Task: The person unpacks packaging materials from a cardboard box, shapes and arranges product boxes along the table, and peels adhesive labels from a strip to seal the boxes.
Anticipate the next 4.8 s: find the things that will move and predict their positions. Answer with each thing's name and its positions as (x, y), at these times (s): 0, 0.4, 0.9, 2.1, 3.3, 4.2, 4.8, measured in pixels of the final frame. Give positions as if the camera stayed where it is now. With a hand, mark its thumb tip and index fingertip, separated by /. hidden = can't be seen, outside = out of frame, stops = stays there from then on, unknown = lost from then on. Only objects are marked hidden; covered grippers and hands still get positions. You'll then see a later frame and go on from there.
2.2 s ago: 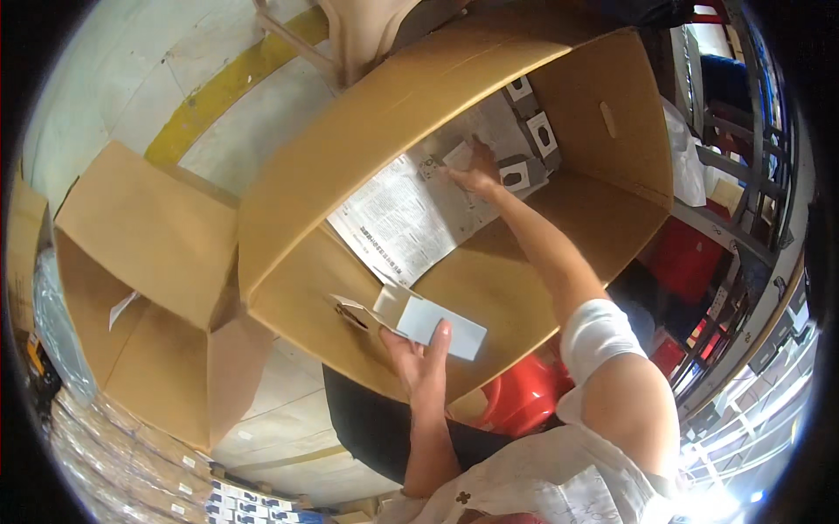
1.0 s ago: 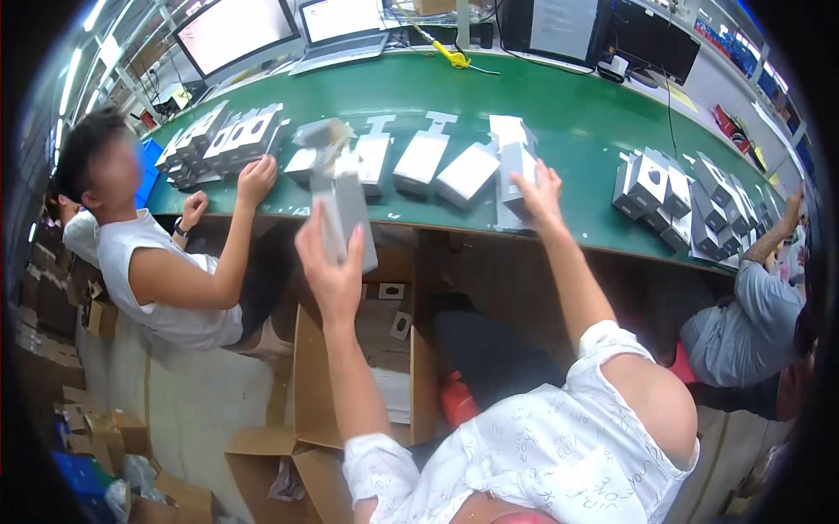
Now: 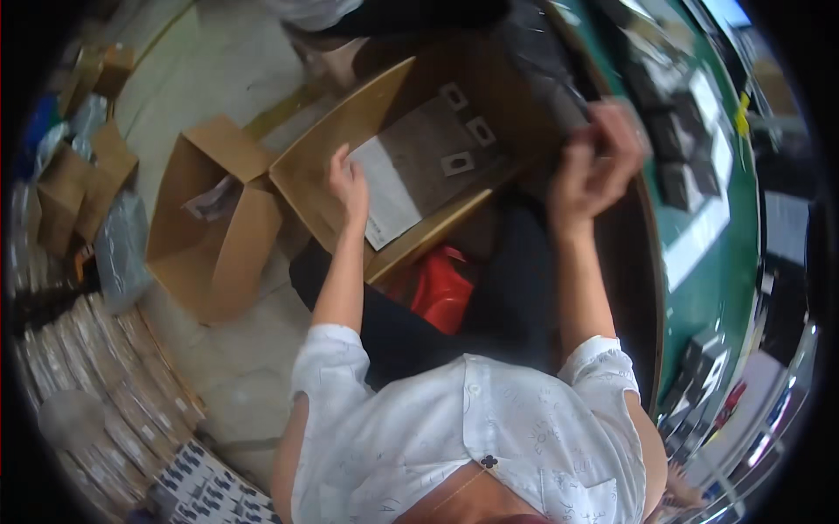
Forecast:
grey and white mouse box: (458, 162) (458, 162) (405, 185) (374, 217) (377, 213) (653, 96) (742, 130)
grey and white mouse box: (481, 131) (481, 131) (481, 131) (472, 108) (489, 113) (755, 297) (716, 247)
grey and white mouse box: (454, 96) (454, 96) (454, 96) hidden (460, 96) (783, 284) (721, 214)
left hand: (364, 157)/(356, 142) (382, 211)/(382, 205) (391, 211)/(361, 196) (375, 216)/(362, 216) (376, 209)/(366, 207) (649, 85)/(627, 47) (725, 92)/(705, 67)
right hand: (579, 128)/(602, 108) (476, 178)/(472, 169) (409, 197)/(416, 182) (472, 121)/(492, 105) (499, 125)/(501, 131) (762, 260)/(766, 231) (726, 192)/(717, 185)

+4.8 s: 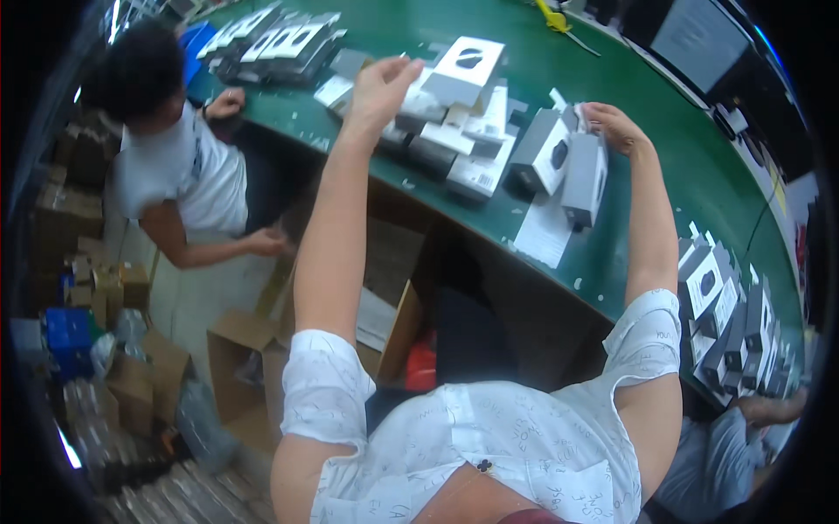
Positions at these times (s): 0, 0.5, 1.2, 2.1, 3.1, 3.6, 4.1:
large cardboard carton lined with newspaper: (367, 295) (363, 286) (370, 267) (292, 333) (302, 485) (296, 515) (296, 515)
left hand: (415, 67)/(404, 64) (346, 336)/(336, 337) (354, 366)/(354, 366) (281, 464)/(280, 463) outside (341, 510)/(341, 510) (319, 405)/(317, 400)
right hand: (582, 107)/(577, 108) (682, 87)/(681, 82) (392, 275)/(412, 286) (386, 334)/(382, 334) (289, 493)/(295, 492) (311, 438)/(312, 434) (386, 309)/(386, 297)

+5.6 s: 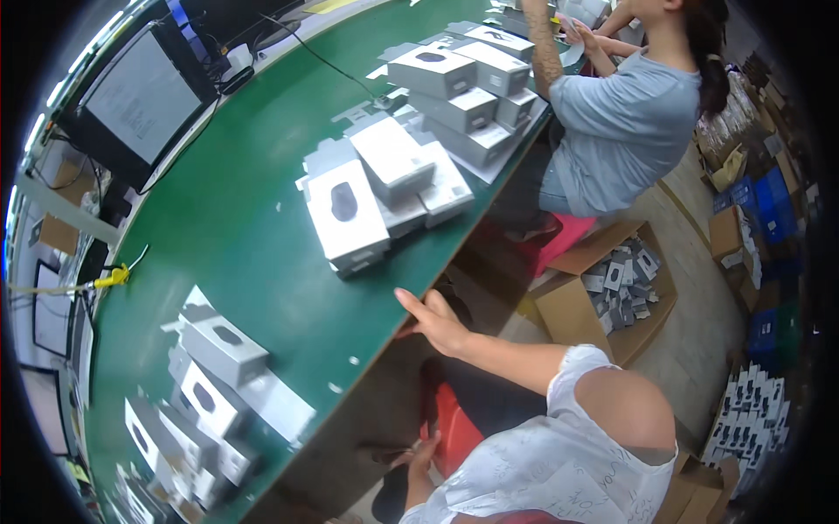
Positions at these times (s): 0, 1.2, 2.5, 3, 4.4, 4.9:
grey and white mouse box: (147, 439) (147, 439) (102, 494) (171, 482) (179, 464) (179, 464)
grey and white mouse box: (225, 347) (225, 347) (207, 352) (162, 413) (163, 420) (145, 459)
grey and white mouse box: hidden hidden outside hidden (180, 518) (196, 516)
left hand: (430, 427)/(433, 428) (356, 418)/(349, 413) unknown
right hand: (399, 292)/(390, 295) (394, 303)/(388, 303) (246, 365)/(230, 305) (227, 409)/(182, 416) (206, 394)/(209, 368) (193, 383)/(182, 353)

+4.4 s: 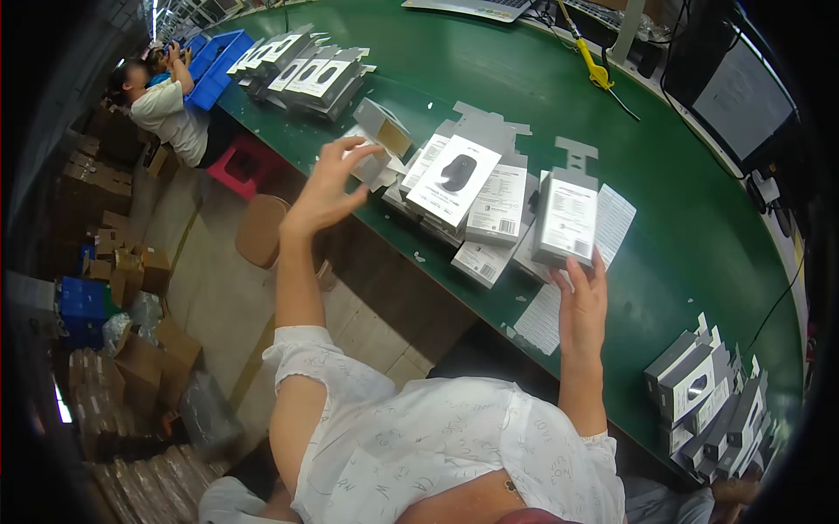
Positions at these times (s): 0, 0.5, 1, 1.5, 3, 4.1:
grey and white mouse box: (568, 220) (546, 211) (546, 211) (546, 211) (546, 211) (581, 217)
grey and white mouse box: (383, 128) (383, 128) (375, 125) (363, 104) (406, 140) (406, 140)
grey and white mouse box: (367, 160) (356, 164) (344, 174) (296, 151) (355, 115) (381, 115)
left hand: (356, 179)/(371, 144) (330, 182)/(350, 152) (328, 191)/(351, 158) (314, 166)/(277, 141) (368, 125)/(355, 108) (455, 184)/(440, 123)
right hand: (577, 257)/(582, 240) (600, 259)/(619, 238) (393, 141)/(380, 123) (386, 92)/(387, 77) (629, 173)/(622, 159) (562, 218)/(594, 182)

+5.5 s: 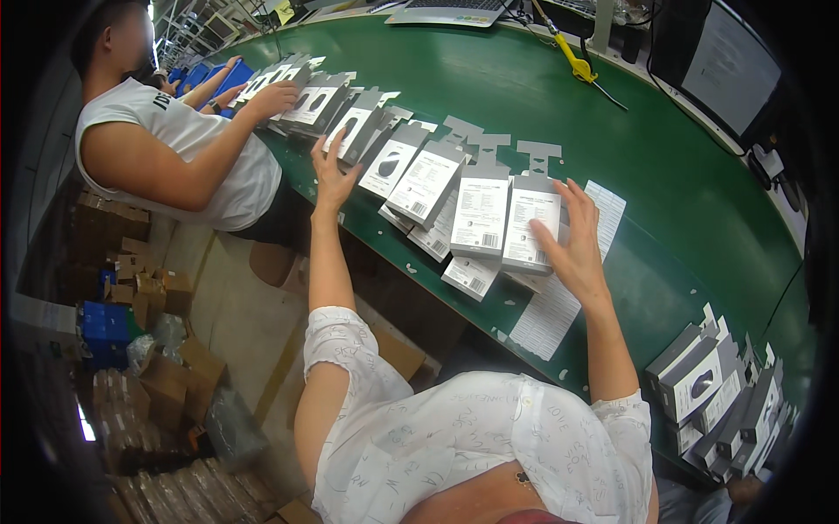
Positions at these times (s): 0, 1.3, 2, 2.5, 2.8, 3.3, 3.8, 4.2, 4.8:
grey and white mouse box: (480, 214) (485, 208) (464, 210) (469, 211) (448, 181) (484, 188) (575, 198) (617, 203) (613, 276)
grey and white mouse box: (426, 183) (452, 162) (429, 137) (363, 160) stops
grey and white mouse box: (532, 225) (532, 227) (533, 222) (542, 220) (549, 210) (549, 223) (602, 273) (632, 287) (648, 330)
grey and white mouse box: (472, 272) (472, 272) (472, 272) (472, 272) (472, 272) (472, 272) (472, 272) (472, 272) (481, 255)
left hand: (359, 165)/(343, 130) (426, 166)/(421, 152) (429, 163)/(404, 131) (476, 245)/(454, 195) (424, 211)/(430, 183) (445, 224)/(477, 199) (551, 234)/(538, 195) (574, 222)/(582, 202) (536, 302)/(529, 255)
right hand: (536, 225)/(559, 184) (533, 217)/(571, 188) (549, 216)/(568, 190) (559, 211)/(575, 186) (569, 210)/(581, 182) (577, 233)/(581, 193) (651, 256)/(641, 215) (668, 267)/(684, 243) (625, 279)/(652, 246)

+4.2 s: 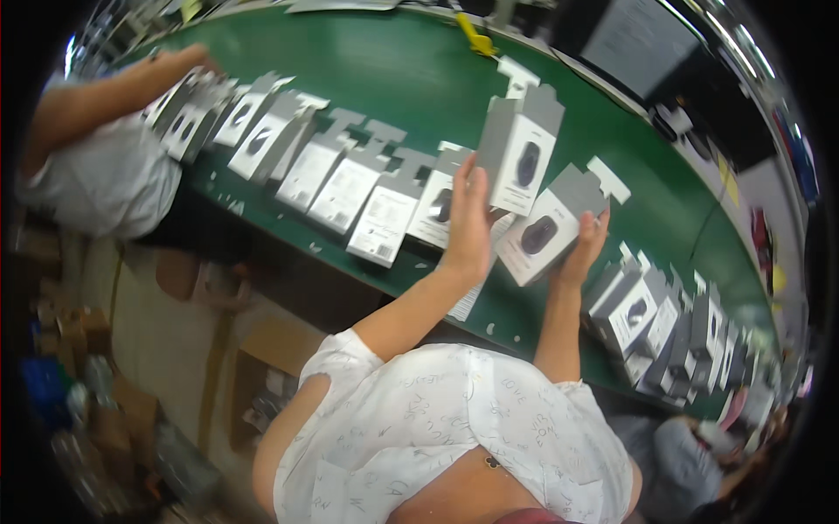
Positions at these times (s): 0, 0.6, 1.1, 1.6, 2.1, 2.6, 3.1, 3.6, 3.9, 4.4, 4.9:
grey and white mouse box: (519, 155) (524, 221) (532, 225) stops
grey and white mouse box: (544, 233) (570, 269) (570, 269) (570, 269) (570, 269) (570, 269) (570, 269) (570, 269) (570, 269) (570, 269) (566, 254)
grey and white mouse box: (440, 203) (440, 203) (427, 180) (490, 206) (480, 201) (461, 197) hidden hidden hidden hidden hidden
grey and white mouse box: (383, 225) (387, 220) (349, 213) (432, 196) (422, 198) (406, 202) (377, 199) stops
grey and white mouse box: (345, 194) (345, 194) (345, 194) (345, 194) (343, 187) (353, 169) (415, 190) (418, 195) (421, 196) (388, 193) (379, 176)
grey and white mouse box: (309, 174) (309, 174) (309, 174) (309, 174) (309, 174) (309, 174) (309, 174) (311, 168) (347, 173) (325, 179) (327, 162)
left hand: (477, 173)/(482, 157) (448, 260)/(434, 213) (337, 233)/(324, 213) (391, 234)/(371, 208) (347, 220)/(324, 190) (309, 183)/(321, 164) (386, 211)/(377, 194) (314, 194)/(284, 164) (315, 172)/(333, 176) (319, 181)/(313, 169) (495, 237)/(488, 189)
right hand: (579, 208)/(592, 188) (538, 222)/(560, 187) (406, 244)/(407, 199) (414, 263)/(419, 222) (420, 254)/(422, 215) (413, 254)/(414, 215) (415, 221)/(436, 188) (402, 234)/(429, 190) (406, 231)/(435, 189) (389, 223)/(407, 186) (525, 272)/(555, 244)

